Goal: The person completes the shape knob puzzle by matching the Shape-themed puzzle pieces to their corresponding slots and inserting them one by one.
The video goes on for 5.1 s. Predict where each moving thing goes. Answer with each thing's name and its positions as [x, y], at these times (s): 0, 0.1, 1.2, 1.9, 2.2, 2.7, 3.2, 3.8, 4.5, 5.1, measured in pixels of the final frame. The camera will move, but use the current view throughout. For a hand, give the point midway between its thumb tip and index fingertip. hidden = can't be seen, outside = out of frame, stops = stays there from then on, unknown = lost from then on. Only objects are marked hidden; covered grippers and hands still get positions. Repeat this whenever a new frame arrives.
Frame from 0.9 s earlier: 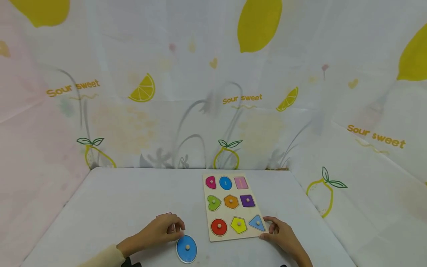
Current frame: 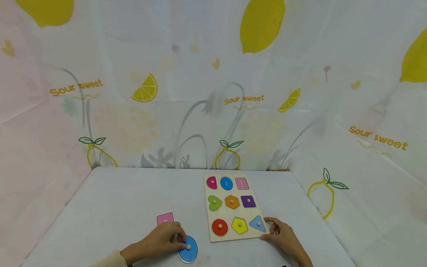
blue oval puzzle piece: [187, 249] [187, 249] [188, 246] [188, 247] [188, 246] [190, 244] [192, 232] [195, 222] [199, 211] [201, 207]
left hand: [183, 246] [183, 247] [186, 248] [187, 247] [188, 248] [188, 245] [190, 233] [192, 224] [196, 213] [199, 209]

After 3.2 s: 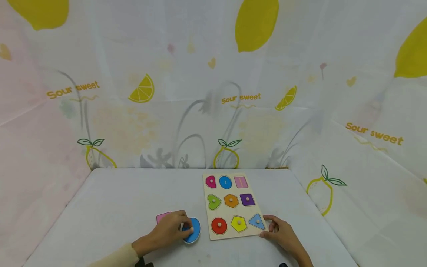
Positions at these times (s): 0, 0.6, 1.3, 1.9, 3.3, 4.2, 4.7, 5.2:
blue oval puzzle piece: [191, 231] [194, 221] [198, 211] [201, 207] [207, 197] [211, 191] [214, 189] [217, 186]
left hand: [189, 232] [192, 223] [195, 213] [198, 209] [204, 197] [208, 192] [210, 189] [213, 187]

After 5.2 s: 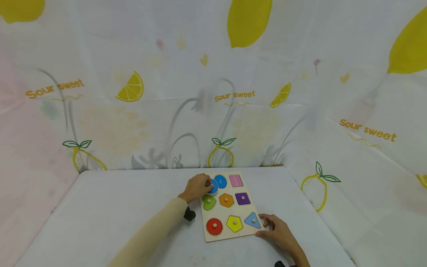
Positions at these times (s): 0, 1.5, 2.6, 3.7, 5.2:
blue oval puzzle piece: [211, 186] [219, 184] stops
left hand: [208, 187] [215, 186] [217, 181] [206, 188] [160, 218]

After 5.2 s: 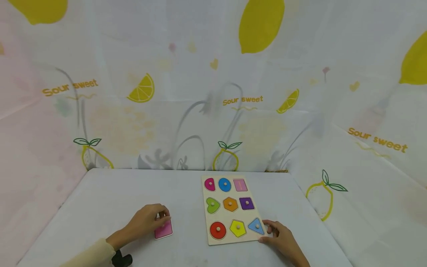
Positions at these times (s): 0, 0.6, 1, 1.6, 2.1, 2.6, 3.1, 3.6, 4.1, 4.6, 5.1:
pink square puzzle piece: [163, 228] [163, 227] [163, 227] [165, 224] [168, 221] [171, 219] [175, 217] [178, 214] [181, 211] [184, 209] [187, 207]
left hand: [165, 219] [160, 227] [159, 227] [160, 224] [164, 221] [167, 219] [171, 217] [174, 214] [177, 211] [180, 210] [183, 207]

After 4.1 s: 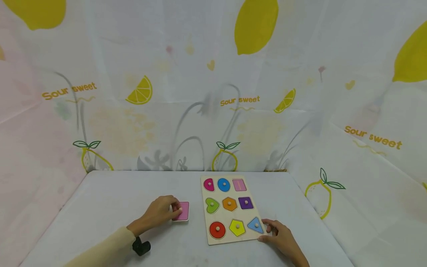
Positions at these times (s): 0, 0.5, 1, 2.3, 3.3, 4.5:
pink square puzzle piece: [180, 211] [183, 209] [186, 207] [197, 201] [208, 197] [221, 195]
left hand: [177, 211] [179, 211] [183, 208] [194, 202] [204, 197] [216, 195]

